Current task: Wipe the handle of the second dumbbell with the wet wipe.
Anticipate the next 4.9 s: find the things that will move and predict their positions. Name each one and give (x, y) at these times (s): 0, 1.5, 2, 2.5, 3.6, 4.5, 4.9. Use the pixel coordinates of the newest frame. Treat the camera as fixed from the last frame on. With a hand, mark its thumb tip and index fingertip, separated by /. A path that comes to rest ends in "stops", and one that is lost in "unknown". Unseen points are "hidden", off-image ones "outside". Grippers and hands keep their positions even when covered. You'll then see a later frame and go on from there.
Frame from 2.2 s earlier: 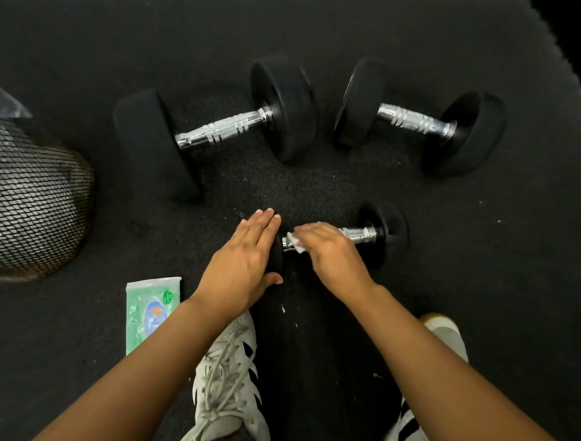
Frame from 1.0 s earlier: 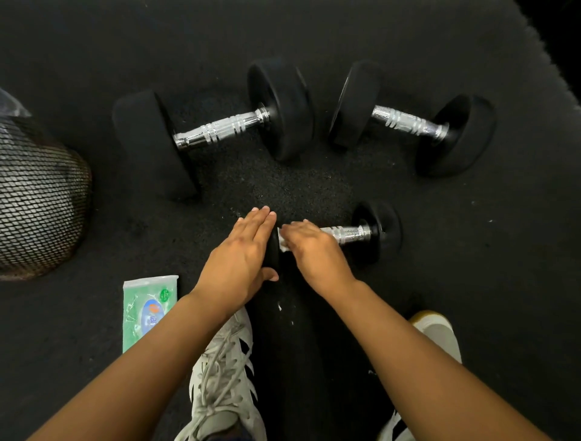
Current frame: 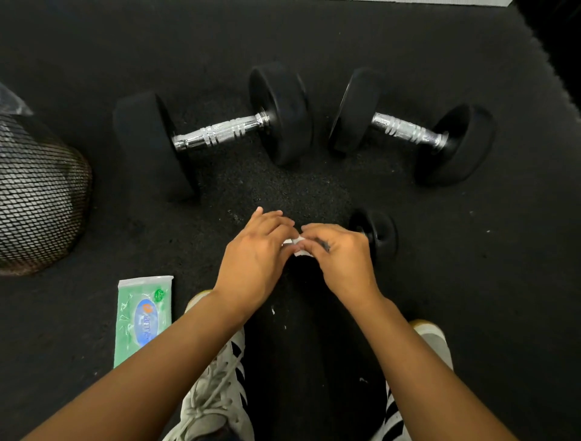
white wet wipe: (300, 246) hidden hidden hidden (336, 231) (326, 243) (325, 239)
left hand: (303, 243)/(297, 238) (309, 244)/(318, 227) (316, 252)/(328, 224) (301, 255)/(316, 227) (327, 229)/(330, 225) (315, 259)/(321, 251) (312, 248)/(321, 231)
right hand: (302, 240)/(300, 233) (364, 234)/(377, 205) stops

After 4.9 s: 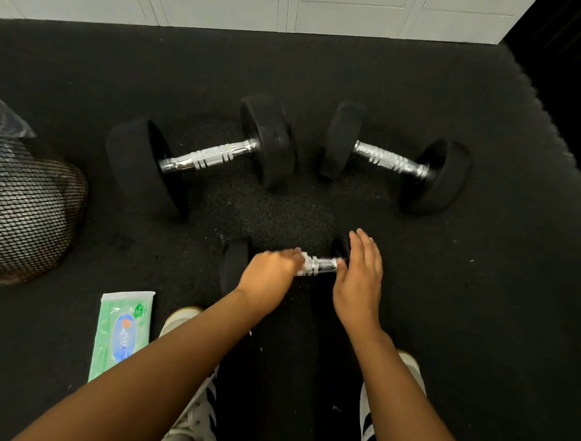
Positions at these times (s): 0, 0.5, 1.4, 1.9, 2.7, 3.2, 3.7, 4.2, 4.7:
white wet wipe: (304, 263) (318, 262) (309, 253) (303, 264) (297, 262) (303, 258) (311, 258) (319, 260) (308, 259)
left hand: (291, 271)/(300, 255) (304, 262)/(312, 252) (299, 259)/(314, 231) (259, 287)/(253, 235) (256, 294)/(251, 227) stops
right hand: (340, 259)/(353, 230) (341, 259)/(355, 231) (333, 248)/(343, 223) (310, 265)/(304, 253) (305, 279)/(299, 260) (311, 277)/(304, 261) (317, 261)/(313, 253) (322, 289)/(319, 263) (308, 277)/(310, 256)

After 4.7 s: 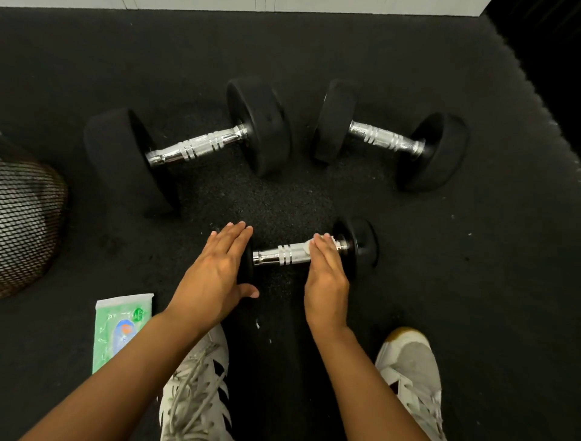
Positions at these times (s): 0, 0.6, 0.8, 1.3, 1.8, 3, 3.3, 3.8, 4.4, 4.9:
white wet wipe: (311, 246) (306, 245) (310, 251) (322, 245) (334, 241) (336, 242) (338, 245) (341, 246) (334, 235) (320, 254)
left hand: (260, 287)/(252, 217) (261, 286)/(252, 218) (283, 276)/(278, 220) (308, 264)/(314, 253) (335, 237)/(334, 234) (334, 232)/(325, 238) (333, 262)/(336, 247) (328, 267)/(339, 251) (339, 230)/(333, 241) (297, 276)/(318, 251)
right hand: (312, 264)/(312, 243) (307, 263)/(307, 243) (313, 264)/(309, 249) (361, 237)/(365, 217) (354, 236)/(367, 212) (353, 235)/(365, 212) (355, 237)/(366, 213) (356, 238)/(367, 214) (353, 231)/(365, 208) (358, 235)/(371, 210)

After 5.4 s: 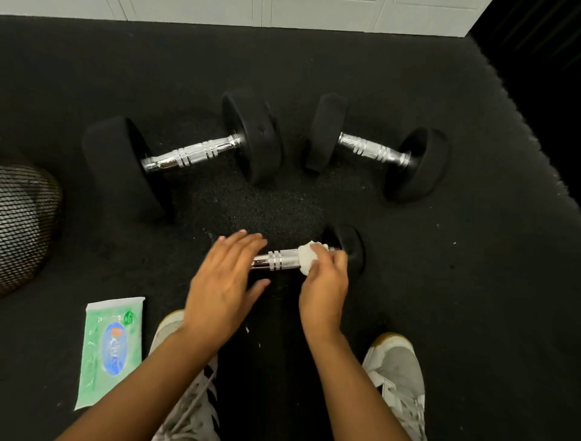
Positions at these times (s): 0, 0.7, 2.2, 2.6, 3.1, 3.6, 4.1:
white wet wipe: (308, 257) (257, 272) (256, 265) (252, 259) (258, 267) (281, 254) (307, 250)
left hand: (264, 284)/(262, 240) (236, 306)/(237, 243) (233, 314)/(237, 250) (232, 311)/(237, 247) (234, 316)/(239, 250) (236, 301)/(238, 241) (234, 305)/(238, 244)
right hand: (314, 263)/(310, 240) (264, 275)/(260, 262) (262, 266)/(257, 248) (255, 262)/(253, 260) (264, 269)/(256, 251) (289, 262)/(283, 247) (315, 278)/(313, 255)

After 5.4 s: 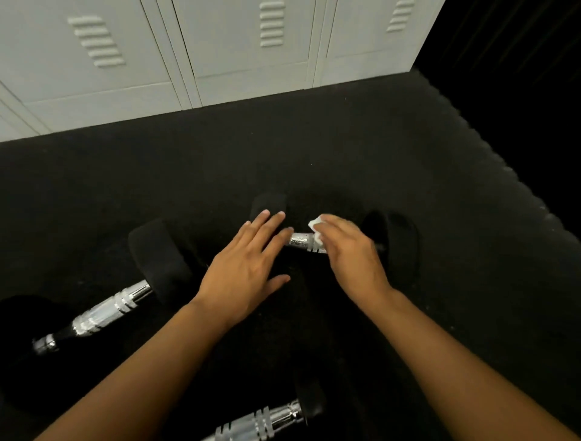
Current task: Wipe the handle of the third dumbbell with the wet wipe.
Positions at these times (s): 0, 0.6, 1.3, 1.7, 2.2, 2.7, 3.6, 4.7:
white wet wipe: (316, 229) (303, 238) (289, 232) (290, 236) (293, 243) (292, 243) (291, 233) (296, 244)
left hand: (286, 280)/(287, 226) (281, 284)/(277, 210) (283, 279)/(279, 203) stops
right hand: (324, 240)/(317, 225) (303, 232)/(302, 236) (286, 226)/(292, 233) (294, 234)/(292, 236) (300, 249)/(296, 231) (302, 250)/(297, 231) (290, 228)/(292, 235) (304, 250)/(300, 231)

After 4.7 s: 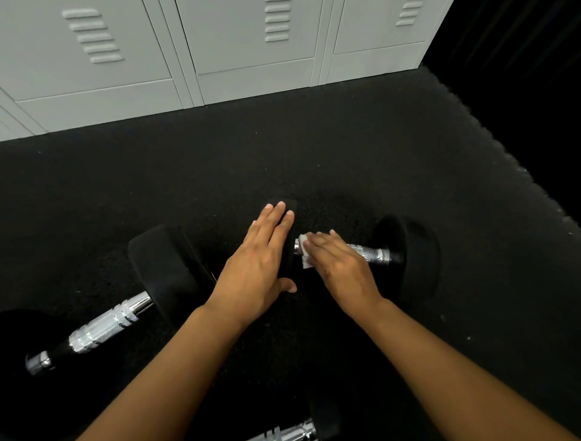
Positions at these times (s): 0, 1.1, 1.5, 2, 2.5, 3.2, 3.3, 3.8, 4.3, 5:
white wet wipe: (306, 251) (310, 237) (300, 239) (309, 250) (346, 254) (348, 253) (345, 252) (348, 254) (347, 252) (357, 251)
left hand: (296, 285)/(291, 205) (296, 285)/(292, 205) (295, 285)/(290, 205) (299, 285)/(291, 207) (335, 252)/(338, 234) (330, 250)/(351, 220) (331, 249)/(351, 223) (337, 252)/(355, 224) (347, 239)/(348, 229) (348, 256)/(357, 250)
right hand: (315, 257)/(310, 237) (315, 232)/(311, 240) (302, 232)/(304, 242) (319, 256)/(305, 241) (341, 253)/(341, 211) (393, 257)/(403, 219) (394, 254)/(406, 218) stops

